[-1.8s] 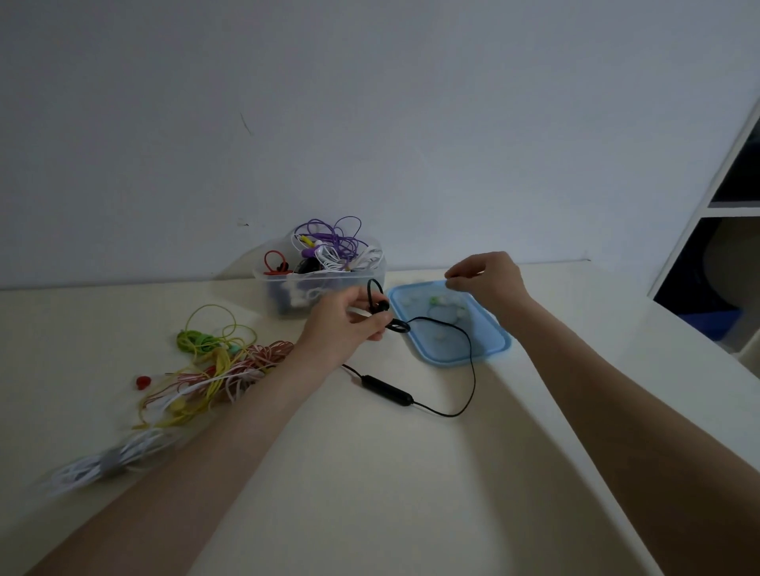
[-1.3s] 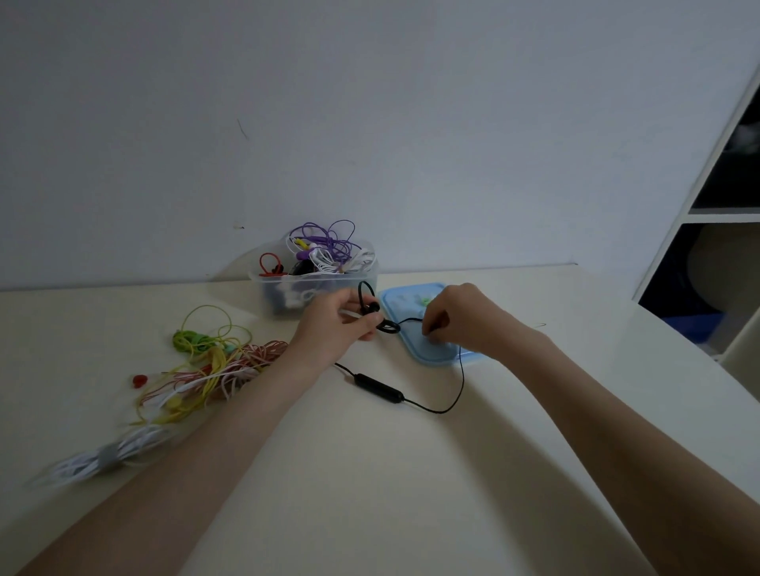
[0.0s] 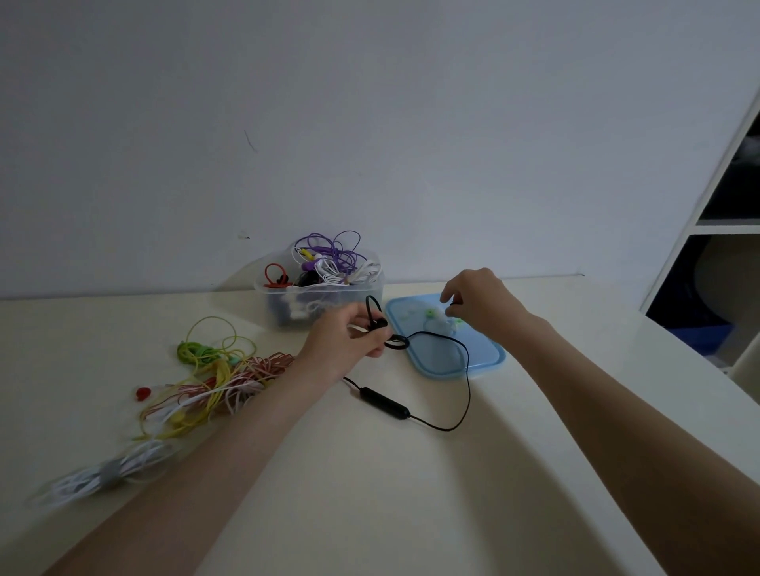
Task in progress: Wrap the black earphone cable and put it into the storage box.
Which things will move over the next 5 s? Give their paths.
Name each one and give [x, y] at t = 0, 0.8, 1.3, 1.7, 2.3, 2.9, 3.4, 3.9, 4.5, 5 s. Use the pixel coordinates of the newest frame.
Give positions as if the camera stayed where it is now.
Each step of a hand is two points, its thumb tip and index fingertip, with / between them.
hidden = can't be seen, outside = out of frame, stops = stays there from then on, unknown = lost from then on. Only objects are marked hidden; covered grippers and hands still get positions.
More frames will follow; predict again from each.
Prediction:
black earphones: [395, 362] [391, 364] [372, 363] [368, 359] [372, 362] [380, 376] [384, 373] [385, 371] [381, 372] [388, 371]
left hand: [388, 327]/[385, 320] [386, 337]/[387, 316] [353, 294]/[361, 294] [345, 305]/[358, 303] [363, 319]/[368, 318] [380, 341]/[381, 326] [382, 335]/[383, 318] [384, 319]/[392, 294] [357, 334]/[353, 318] [374, 316]/[385, 318]
right hand: [448, 308]/[444, 296] [393, 330]/[392, 329] [411, 323]/[406, 326] [435, 322]/[427, 323] [447, 335]/[452, 340] [402, 329]/[398, 332] [396, 331]/[391, 330] [407, 319]/[400, 318] [390, 343]/[393, 332] [405, 324]/[403, 318]

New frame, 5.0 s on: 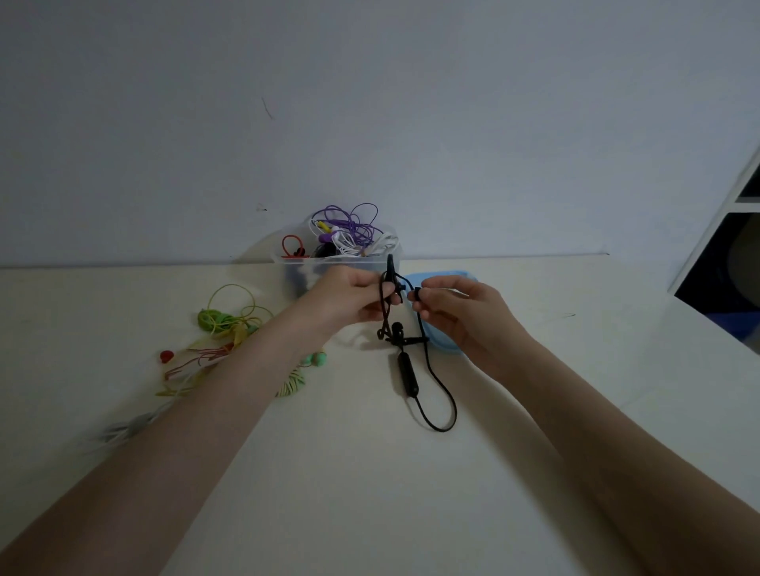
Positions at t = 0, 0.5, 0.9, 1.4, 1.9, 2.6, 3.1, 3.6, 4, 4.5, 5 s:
left hand: [391, 288]/[402, 289] [401, 290]/[410, 287] [401, 290]/[400, 283] [402, 297]/[402, 285] [400, 305]/[403, 293] [402, 290]/[405, 279] [400, 297]/[405, 288] [402, 295]/[404, 283] [398, 291]/[398, 279] [403, 299]/[403, 284] [408, 297]/[403, 282]
right hand: [422, 295]/[421, 288] [417, 298]/[417, 290] [421, 296]/[411, 286] [419, 301]/[408, 290] [418, 307]/[402, 299] [421, 294]/[403, 285] [419, 301]/[400, 293] [422, 299]/[404, 291] [422, 293]/[405, 285] [419, 289]/[403, 285] [421, 289]/[412, 288]

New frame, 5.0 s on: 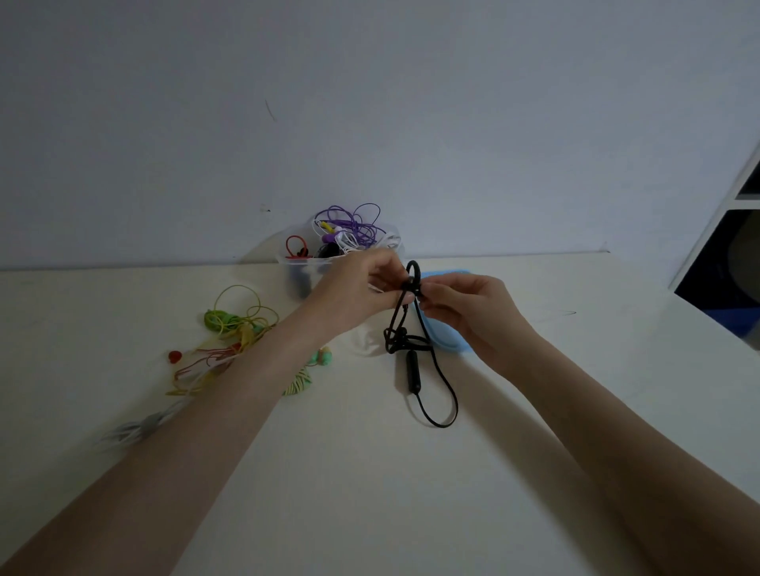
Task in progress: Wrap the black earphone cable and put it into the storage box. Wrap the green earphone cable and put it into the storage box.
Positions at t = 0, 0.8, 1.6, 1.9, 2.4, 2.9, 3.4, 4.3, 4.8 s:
black earphones: [411, 343] [411, 343] [409, 344] [413, 341] [407, 345] [382, 241] [346, 204] [333, 237] [324, 236]
coiled light green earphones: [303, 376] [303, 376] [303, 376] [303, 376] [303, 376] [303, 376] [303, 376] [303, 376] [324, 341]
left hand: [412, 296]/[407, 282] [407, 296]/[408, 278] [403, 309]/[412, 283] [404, 309]/[402, 289] [397, 316]/[390, 297] [379, 216]/[351, 220] [341, 184]/[324, 186] [308, 235]/[329, 224] [292, 386]/[284, 361]
right hand: [425, 288]/[416, 287] [417, 288]/[411, 280] [419, 294]/[413, 296] [422, 294]/[416, 303] [400, 359]/[400, 335] [395, 242]/[401, 236] [364, 194]/[363, 193] [371, 216]/[360, 216] [293, 381]/[293, 366]

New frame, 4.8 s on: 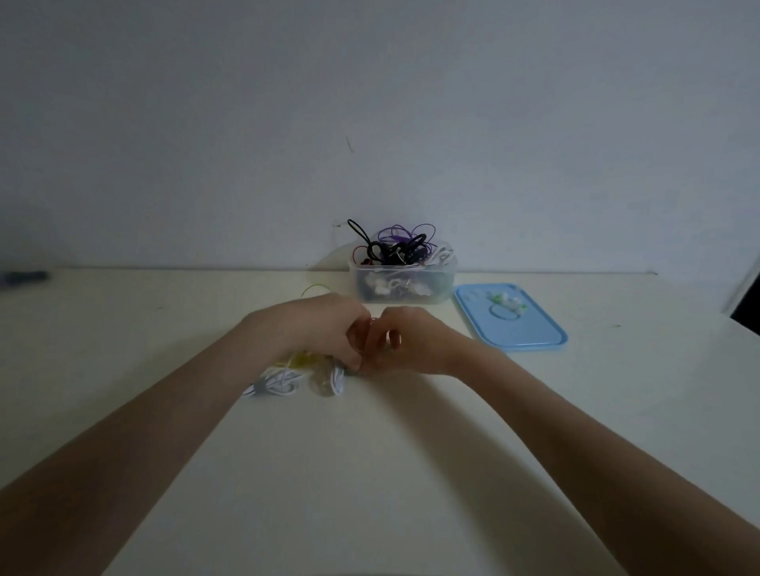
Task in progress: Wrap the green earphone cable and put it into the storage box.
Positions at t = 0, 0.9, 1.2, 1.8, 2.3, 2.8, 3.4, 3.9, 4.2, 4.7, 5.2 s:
coiled light green earphones: [390, 330] [433, 273] [461, 266] [472, 340] [475, 341] [474, 338] stops
green ear tip: [496, 299] [496, 299] [496, 299] [496, 299] [496, 299] [485, 294] [470, 287] stops
left hand: [365, 367]/[359, 346] [368, 346]/[352, 332] [448, 285]/[453, 265] [461, 306]/[463, 304] [461, 303]/[464, 297] [472, 304]/[471, 293] [465, 301]/[467, 285] [466, 299]/[468, 289] [467, 298]/[457, 285] stops
right hand: [365, 363]/[365, 352] [445, 269]/[445, 266] [473, 253]/[462, 256] [493, 318]/[492, 325] [520, 279]/[501, 282] [503, 292]/[490, 293] [473, 290]/[471, 282] [475, 292]/[468, 288] stops

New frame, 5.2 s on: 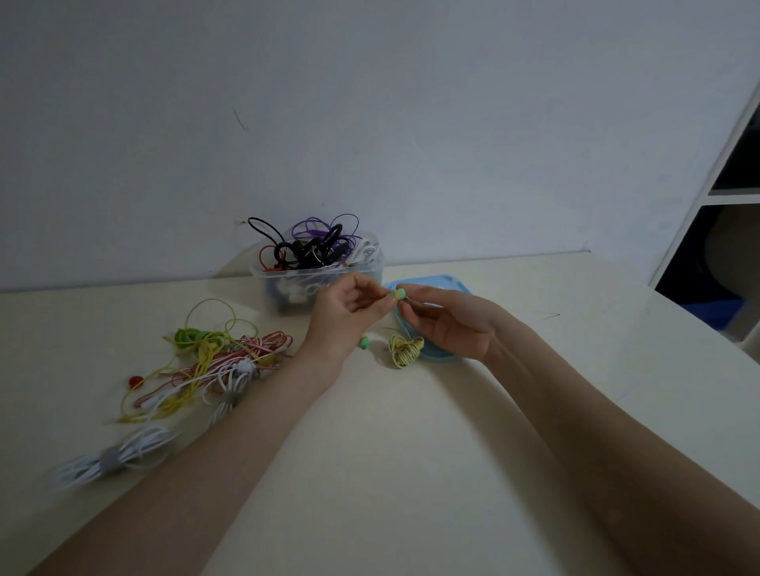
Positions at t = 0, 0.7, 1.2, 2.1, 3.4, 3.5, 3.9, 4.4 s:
green ear tip: [400, 293] [400, 304] [401, 302] [396, 311] [383, 324] stops
green ear tip: hidden hidden [459, 307] hidden [387, 299] [387, 299] [388, 303] [392, 308]
left hand: [396, 301]/[383, 294] [401, 311]/[403, 292] [402, 313]/[405, 296] [402, 313]/[407, 283] [378, 306]/[376, 299] [378, 306]/[377, 298] [384, 307]/[379, 298] [386, 313]/[383, 302]
right hand: [403, 293]/[394, 292] [405, 297]/[405, 296] [465, 272]/[455, 275] [419, 291]/[413, 289] [392, 297]/[384, 292] [393, 298]/[385, 292] [393, 304]/[384, 298] [391, 306]/[384, 304]

